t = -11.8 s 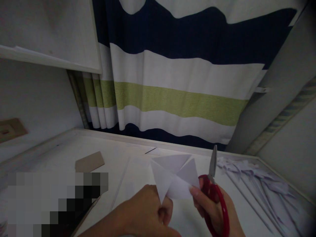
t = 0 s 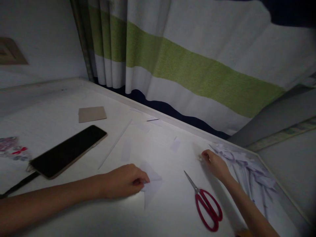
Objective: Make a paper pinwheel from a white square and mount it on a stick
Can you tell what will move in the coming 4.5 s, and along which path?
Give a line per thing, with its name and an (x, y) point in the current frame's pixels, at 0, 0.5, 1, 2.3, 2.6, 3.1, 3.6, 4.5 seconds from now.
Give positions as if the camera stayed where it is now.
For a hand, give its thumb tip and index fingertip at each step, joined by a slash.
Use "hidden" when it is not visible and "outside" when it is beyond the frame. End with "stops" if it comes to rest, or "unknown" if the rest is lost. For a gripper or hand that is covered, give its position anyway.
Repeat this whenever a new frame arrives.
white paper square: (149, 182) (149, 184) (143, 189) (144, 185) (144, 186) (144, 185) (144, 185) (147, 179)
small pin: (200, 158) (156, 181) (147, 188) (145, 187) (145, 187) (146, 187) (146, 187) hidden
left hand: (141, 185)/(146, 192) (142, 185)/(144, 192) (143, 184)/(144, 188) (143, 184)/(147, 190) (144, 184)/(147, 190) (145, 183)/(145, 191) (145, 184)/(145, 194) (148, 183)/(147, 189)
right hand: (203, 155)/(202, 155) (157, 186)/(157, 183) (149, 191)/(149, 191) (145, 197)/(144, 195) (146, 197)/(144, 198) (146, 195)/(144, 197) (146, 194)/(144, 196) (146, 194)/(143, 188)

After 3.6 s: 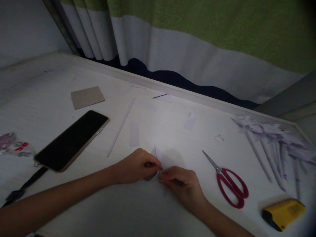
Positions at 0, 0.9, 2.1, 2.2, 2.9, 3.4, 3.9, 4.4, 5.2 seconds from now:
white paper square: (159, 171) (160, 165) (164, 172) (165, 173) (163, 176) (163, 174) stops
left hand: (160, 170)/(160, 179) (163, 170)/(163, 174) (160, 179)/(160, 178) (161, 179)/(160, 178) (158, 184)/(158, 182) (159, 192)/(159, 188) (159, 188)/(159, 186) (159, 189)/(159, 186) (159, 189)/(161, 188)
right hand: (162, 180)/(160, 184) (162, 181)/(157, 176) (182, 182)/(173, 177) (181, 183)/(173, 179) (170, 178)/(166, 178) (167, 175)/(162, 176) (169, 178)/(163, 175) (168, 179)/(163, 177) (167, 179)/(161, 176)

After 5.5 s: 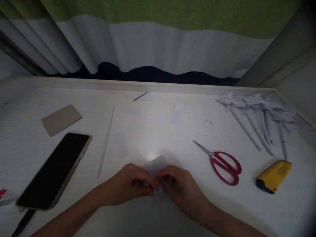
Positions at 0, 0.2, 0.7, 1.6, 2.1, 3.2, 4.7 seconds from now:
small pin: hidden hidden hidden (156, 179) (160, 186) hidden hidden
left hand: (155, 196)/(157, 193) (155, 194)/(157, 193) (155, 195)/(156, 192) (156, 192)/(155, 180) (159, 192)/(156, 184) (155, 197)/(155, 196) (183, 176)/(180, 178)
right hand: (162, 182)/(156, 182) (162, 181)/(156, 183) (162, 181)/(156, 182) (166, 189)/(157, 184) (168, 202)/(162, 191) (163, 205)/(158, 201) (167, 205)/(160, 202)

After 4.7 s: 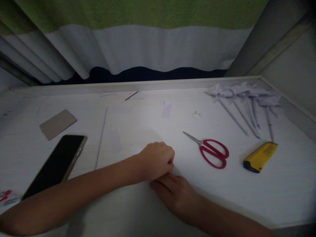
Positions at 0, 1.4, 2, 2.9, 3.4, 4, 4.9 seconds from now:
small pin: hidden (147, 175) (145, 176) (144, 177) (144, 177) (144, 179) (144, 182)
left hand: (172, 164)/(169, 166) (146, 174)/(150, 175) (143, 176)/(148, 178) (142, 177)/(147, 178) (142, 177)/(148, 177) (145, 177)/(147, 179) (145, 194)/(147, 181)
right hand: (157, 191)/(152, 189) (149, 187)/(145, 188) (148, 187)/(143, 188) (147, 186)/(140, 187) (147, 186)/(142, 188) (148, 186)/(142, 187) (147, 187)/(155, 180)

